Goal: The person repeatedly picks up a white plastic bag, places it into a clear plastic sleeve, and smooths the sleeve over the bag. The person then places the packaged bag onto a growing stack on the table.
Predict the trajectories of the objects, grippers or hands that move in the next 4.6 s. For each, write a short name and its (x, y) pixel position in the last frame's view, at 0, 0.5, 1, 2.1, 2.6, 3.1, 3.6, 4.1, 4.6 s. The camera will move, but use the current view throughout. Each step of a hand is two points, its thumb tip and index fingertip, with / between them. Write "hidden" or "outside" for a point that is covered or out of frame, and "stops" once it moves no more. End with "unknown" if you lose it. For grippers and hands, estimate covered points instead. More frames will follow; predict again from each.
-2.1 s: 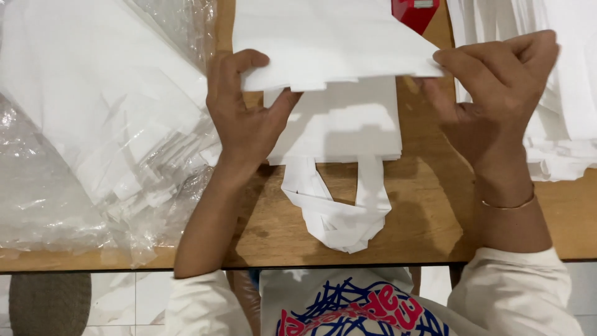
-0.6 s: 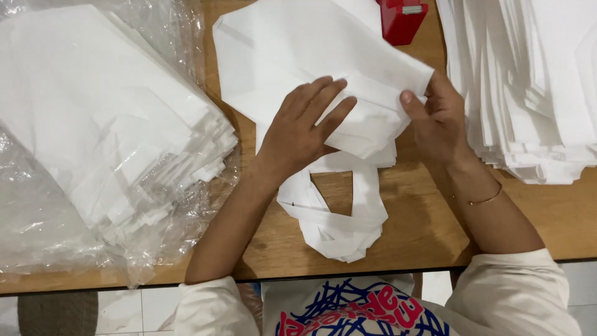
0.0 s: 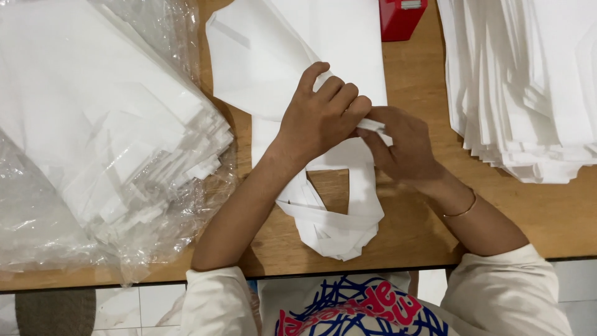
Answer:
bunch of white tote bags: (285, 75) (373, 97) (347, 87) (233, 208) (169, 192) (169, 189) (183, 190) (184, 185) (165, 183)
clear plastic sleeve: hidden hidden hidden hidden (72, 177) (98, 165) (123, 153) (145, 145) (119, 153)
left hand: (361, 98)/(351, 107) (355, 98)/(320, 81) (301, 70)/(312, 86) unknown
right hand: (365, 131)/(362, 117) (495, 99)/(504, 76) (433, 89)/(410, 100) (286, 226)/(268, 184) (171, 196)/(127, 172) (160, 203)/(140, 152) (202, 161)/(182, 122) (230, 169)/(219, 119) (224, 167)/(206, 119)

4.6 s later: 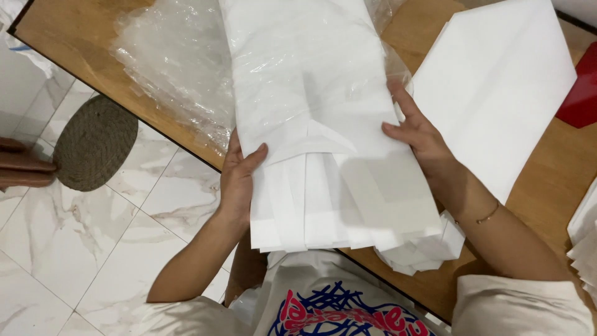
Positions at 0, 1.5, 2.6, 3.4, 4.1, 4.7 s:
bunch of white tote bags: (322, 107) (316, 74) (310, 48) (311, 11) stops
clear plastic sleeve: (312, 61) (312, 55) (311, 48) (307, 45) (324, 19) (324, 19)
left hand: (263, 146)/(247, 121) (311, 138)/(281, 88) (315, 116)/(322, 119) (316, 130)/(304, 114) (426, 206)/(437, 174) (438, 136)/(424, 102)
right hand: (385, 126)/(389, 80) (406, 170)/(400, 159) (383, 113)/(378, 99) (329, 120)/(324, 96) (463, 172)/(464, 153) (496, 189)/(519, 176)

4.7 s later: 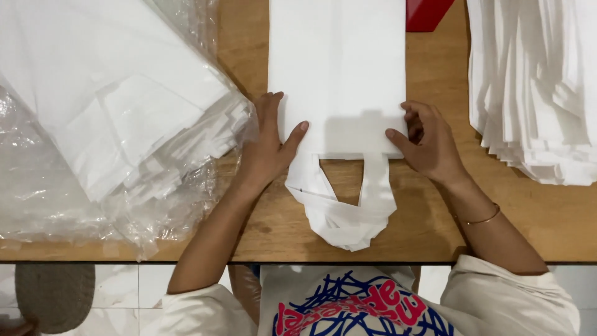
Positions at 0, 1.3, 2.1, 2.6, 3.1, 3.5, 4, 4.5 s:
bunch of white tote bags: (338, 65) (379, 37) (347, 18) (319, 57) (330, 56) (298, 74) (317, 77) (418, 78)
left hand: (306, 124)/(280, 96) (292, 68)/(290, 44) (386, 113)/(403, 101) (347, 122)/(369, 116) (367, 120)/(380, 98) (374, 112)/(370, 85) (373, 114)/(352, 96) (351, 70)/(329, 77)
right hand: (391, 134)/(404, 109) (478, 70)/(494, 44) (436, 70)/(459, 31) (418, 45)/(411, 36) (411, 57)/(421, 22) (394, 121)/(370, 96) (404, 107)/(410, 108) (504, 88)/(577, 37)

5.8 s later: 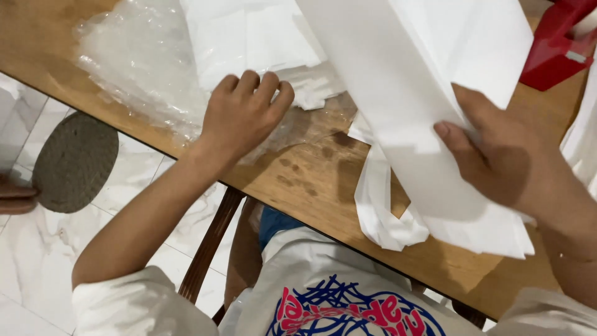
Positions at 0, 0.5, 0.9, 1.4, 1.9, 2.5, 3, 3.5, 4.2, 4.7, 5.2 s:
bunch of white tote bags: (410, 107) (340, 125) (294, 89) (282, 98) (286, 97) (293, 104) (293, 100) (280, 60) (274, 51) stops
clear plastic sleeve: hidden hidden (269, 29) (267, 37) (272, 42) (274, 49) (274, 39) (275, 41) (275, 47) stops
right hand: (447, 130)/(450, 110) (379, 179)/(370, 127) (311, 109)/(297, 99) (280, 106)/(292, 94) (309, 104)/(305, 93) (356, 99)/(362, 63) (367, 121)/(363, 90) (360, 98)/(357, 79) (345, 144)/(333, 140) (335, 202)/(324, 200) (321, 121)/(308, 114)

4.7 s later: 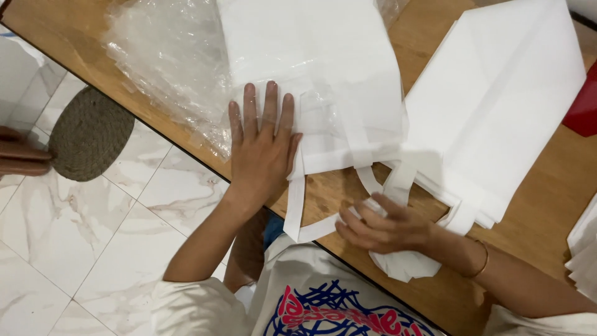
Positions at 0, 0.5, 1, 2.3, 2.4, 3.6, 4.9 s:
bunch of white tote bags: (312, 65) (312, 66) (311, 66) (295, 33) (296, 35) (333, 1) (333, 1)
bunch of white tote bags: (492, 103) (492, 103) (492, 103) (492, 103) (492, 103) (516, 109) outside
clear plastic sleeve: (312, 56) (312, 60) (312, 60) (300, 48) (301, 50) (334, 14) (334, 14)
left hand: (301, 132)/(291, 95) (316, 166)/(306, 111) (307, 135)/(310, 89) (300, 145)/(306, 136) (303, 145)/(307, 138) (447, 150)/(447, 112) (441, 139)/(472, 96)
right hand: (353, 224)/(342, 221) (350, 139)/(337, 131) (324, 167)/(306, 151) (296, 97)/(286, 77) (304, 91)/(288, 83) (496, 191)/(516, 177) outside

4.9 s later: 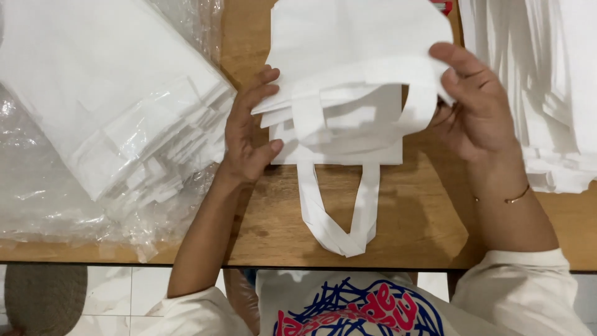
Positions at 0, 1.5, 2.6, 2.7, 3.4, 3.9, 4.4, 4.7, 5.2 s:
bunch of white tote bags: (350, 51) (342, 55) (354, 52) (355, 51) (348, 58) (407, 28) (306, 51) (307, 56) (304, 55)
left hand: (282, 135)/(276, 89) (298, 91)/(318, 99) (331, 96)/(337, 82) (332, 100)/(332, 86) (317, 85)/(327, 98) (371, 105)/(335, 75) (359, 116)/(384, 97) (330, 128)/(367, 116) (368, 111)/(382, 74)
right hand: (442, 80)/(434, 56) (455, 76)/(431, 97) (425, 103)/(440, 73) (423, 113)/(437, 75) (429, 103)/(431, 99) (461, 43)/(470, 45) (400, 88)/(394, 92) (409, 66)/(418, 54) (402, 104)/(392, 87)

